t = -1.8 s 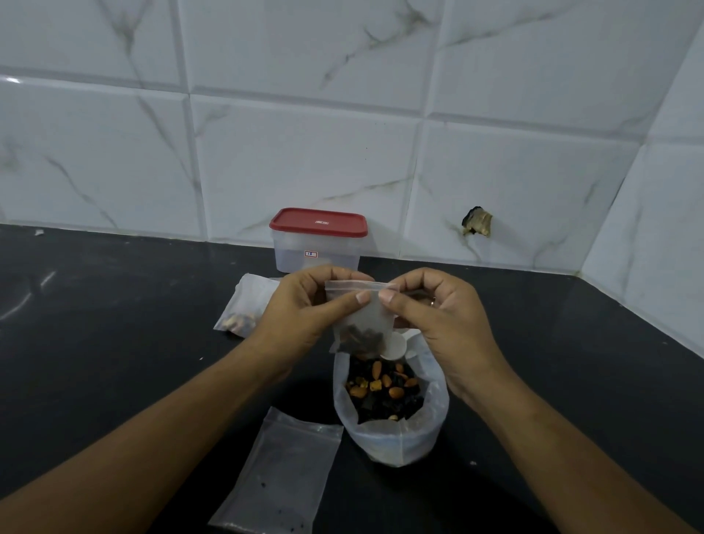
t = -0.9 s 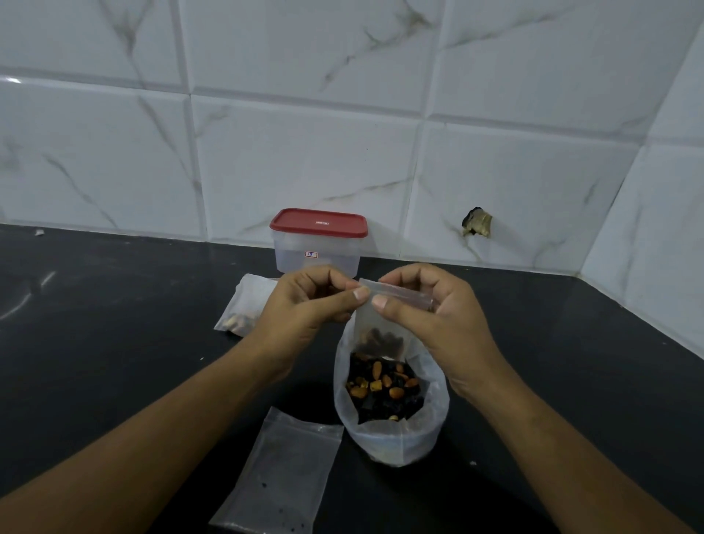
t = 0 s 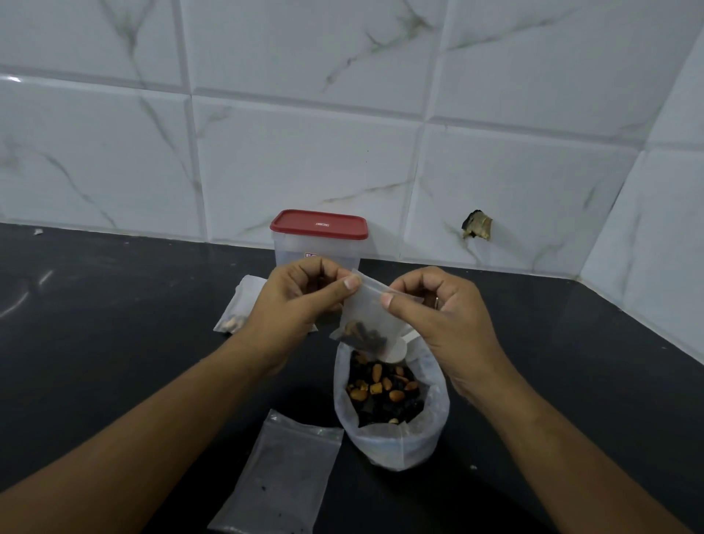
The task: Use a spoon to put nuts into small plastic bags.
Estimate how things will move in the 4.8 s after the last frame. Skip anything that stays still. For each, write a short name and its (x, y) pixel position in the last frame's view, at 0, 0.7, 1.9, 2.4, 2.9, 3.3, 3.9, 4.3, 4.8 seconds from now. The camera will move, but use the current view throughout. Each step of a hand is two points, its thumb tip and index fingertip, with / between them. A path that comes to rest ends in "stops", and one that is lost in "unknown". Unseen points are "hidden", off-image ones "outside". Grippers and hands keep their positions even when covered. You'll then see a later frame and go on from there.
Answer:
small zip bag filled with nuts: (372, 318) (361, 304) (379, 333) (367, 325) (304, 301) (245, 304) (263, 320) (267, 320) (262, 327)
small clear zip bag: (282, 477) (282, 477) (282, 477) (282, 477) (282, 477) (282, 477) (282, 476) (285, 482) (279, 440)
left hand: (351, 283)/(353, 288) (339, 269)/(341, 275) (366, 301)/(360, 290) (362, 297)/(341, 272) (290, 262)/(303, 254) (245, 273)/(259, 249) (260, 294)/(273, 265) (270, 288)/(274, 259) (278, 287)/(279, 265)
right hand: (386, 298)/(389, 295) (402, 283)/(396, 284) (383, 304)/(385, 272) (384, 301)/(401, 276) (375, 314)/(374, 297) (286, 418)/(292, 391) (297, 424)/(305, 424) (293, 422)/(294, 424) (295, 379)/(296, 390)

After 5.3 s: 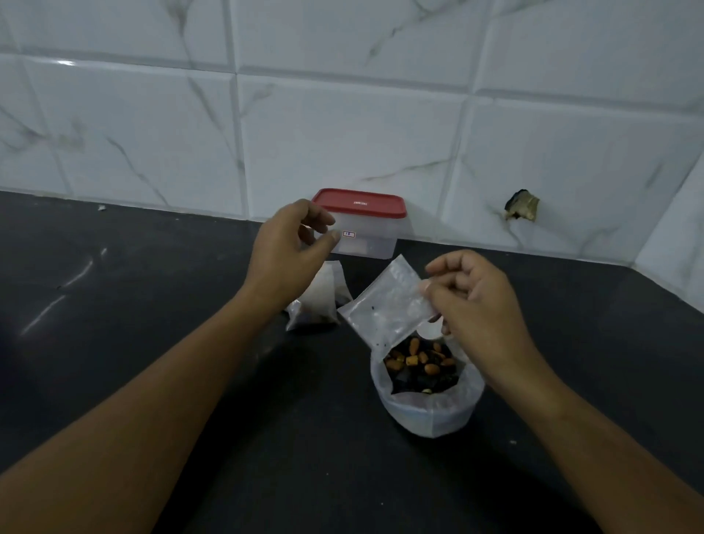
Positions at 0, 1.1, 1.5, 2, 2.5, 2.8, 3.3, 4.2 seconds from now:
small clear zip bag: (389, 305) (412, 278) (417, 279) (422, 268) (407, 278) (403, 287) (401, 288) (396, 292)
left hand: (335, 231)/(328, 224) (408, 265)/(407, 279) (407, 268)/(406, 283) (418, 274)/(415, 284) (428, 313)/(425, 243) (429, 315)/(428, 266) (422, 315)/(421, 260) (427, 319)/(423, 264)
right hand: (427, 284)/(427, 270) (419, 282)/(420, 272) (431, 276)/(442, 274) (436, 280)/(424, 272) (413, 278)/(414, 277) (418, 291)/(400, 295) (415, 292)/(396, 275) (401, 294)/(402, 277)

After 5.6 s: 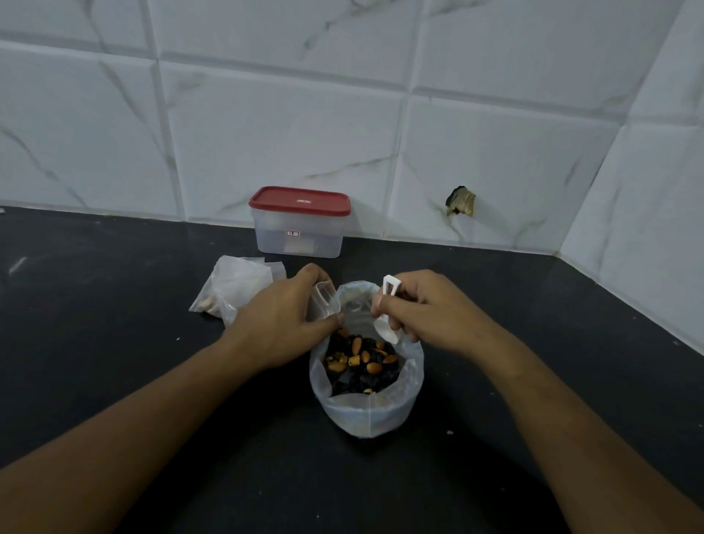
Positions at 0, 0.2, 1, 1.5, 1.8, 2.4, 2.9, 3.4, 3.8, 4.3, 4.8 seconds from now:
small clear zip bag: (322, 302) (325, 304) (324, 298) (320, 290) (323, 291) (316, 284) (324, 296) (322, 294) stops
white plastic measuring spoon: (386, 313) (385, 312) (381, 316) (378, 314) (376, 310) (380, 297) (351, 284) (341, 298) (366, 270) (384, 296) (369, 307)
left hand: (345, 314)/(331, 281) (348, 314)/(334, 283) (342, 305)/(335, 283) (343, 292)/(336, 280) (345, 294)/(338, 277) (349, 284)/(334, 275) (359, 308)/(341, 285) (356, 307)/(340, 289) (351, 304)/(337, 283) (339, 302)/(335, 285) (334, 304)/(332, 284)
right hand: (378, 302)/(382, 315) (379, 299)/(377, 310) (379, 299)/(373, 307) (378, 296)/(370, 305) (380, 294)/(369, 303) (396, 278)/(384, 285) (365, 274)/(356, 278) (358, 305)/(346, 304) (384, 252)/(373, 265) (384, 268)/(384, 289) (371, 298)/(372, 305)

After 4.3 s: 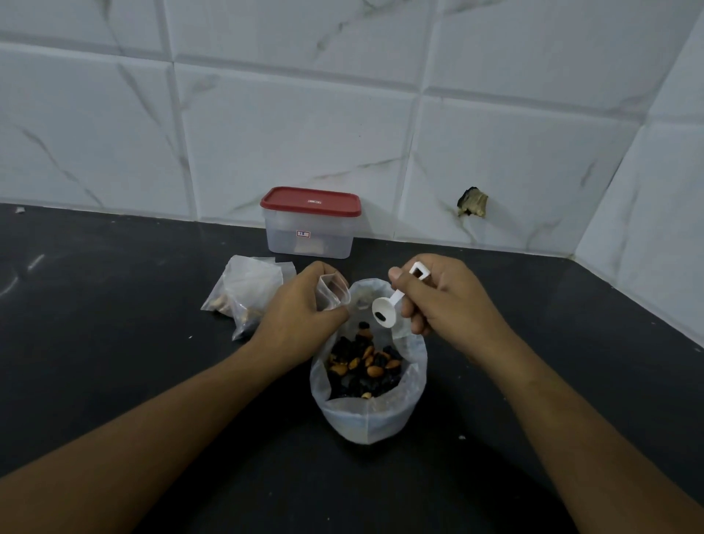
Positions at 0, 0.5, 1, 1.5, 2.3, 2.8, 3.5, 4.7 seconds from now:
white plastic measuring spoon: (396, 298) (381, 309) (378, 307) (377, 312) (380, 322) (374, 327) (375, 275) (384, 265)
left hand: (350, 304)/(345, 286) (344, 305)/(343, 285) (347, 303)/(343, 284) (346, 304)/(343, 285) (347, 303)/(342, 285) (349, 303)/(344, 285) (362, 302)/(346, 284) (367, 299)/(346, 283)
right hand: (396, 269)/(396, 291) (382, 299)/(383, 307) (383, 298)/(381, 308) (380, 306)/(380, 316) (384, 299)/(383, 316) (385, 307)/(380, 323) (398, 270)/(386, 272) (400, 263)/(391, 260)

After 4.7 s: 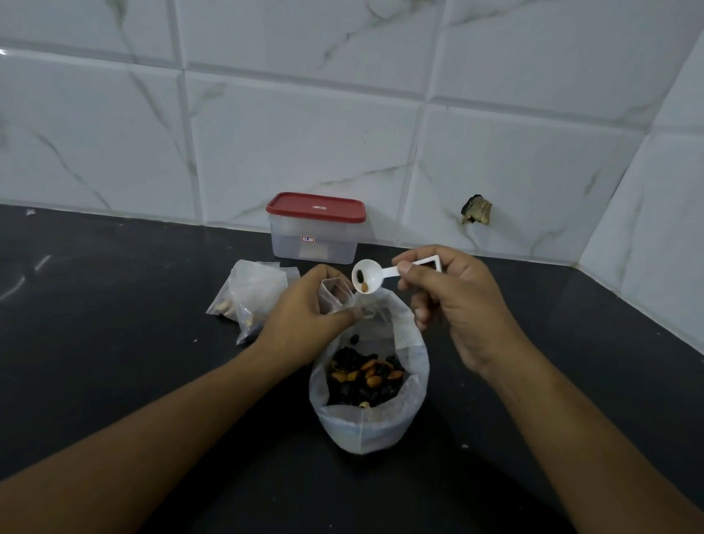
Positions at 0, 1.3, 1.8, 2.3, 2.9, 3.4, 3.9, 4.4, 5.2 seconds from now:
white plastic measuring spoon: (388, 272) (387, 307) (381, 349) (386, 326) (367, 337) (403, 308) (400, 305) (399, 311) (382, 322)
left hand: (371, 306)/(351, 289) (371, 298)/(349, 289) (362, 302)/(349, 292) (356, 308)/(348, 292) stops
right hand: (404, 270)/(396, 267) (399, 294)/(393, 298) (377, 321)/(386, 336) (386, 301)/(389, 310) (378, 316)/(373, 325) (416, 292)/(408, 296) (406, 304)/(391, 299) (401, 311)/(388, 316) (403, 310)/(391, 314)

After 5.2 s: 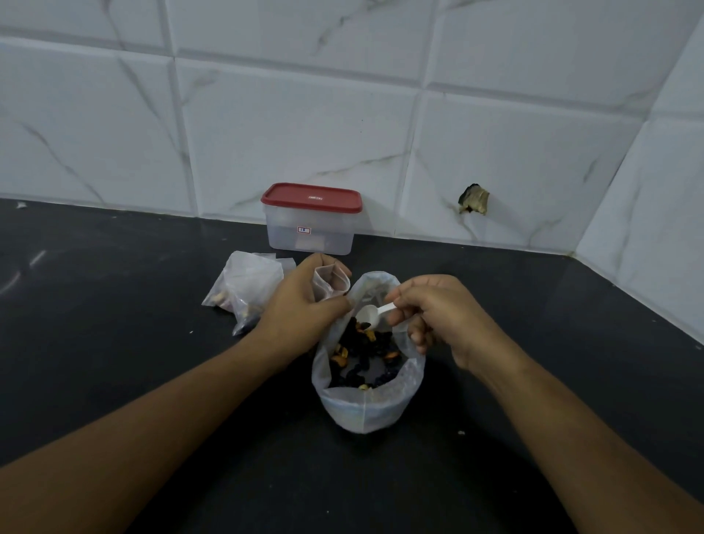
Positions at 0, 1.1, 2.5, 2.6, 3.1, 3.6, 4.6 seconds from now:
white plastic measuring spoon: (378, 312) (377, 313) (372, 270) (382, 268) (402, 309) (391, 315) (379, 302)
left hand: (352, 297)/(348, 277) (348, 297)/(345, 278) (367, 292)/(347, 279) (368, 292)/(348, 280) (352, 300)/(343, 283) (353, 294)/(341, 280) (357, 301)/(346, 282)
right hand: (400, 300)/(388, 304) (397, 301)/(381, 303) (389, 273)/(375, 266) (402, 267)/(389, 262) (401, 289)/(400, 301) (394, 306)/(385, 313) (397, 299)/(386, 296)

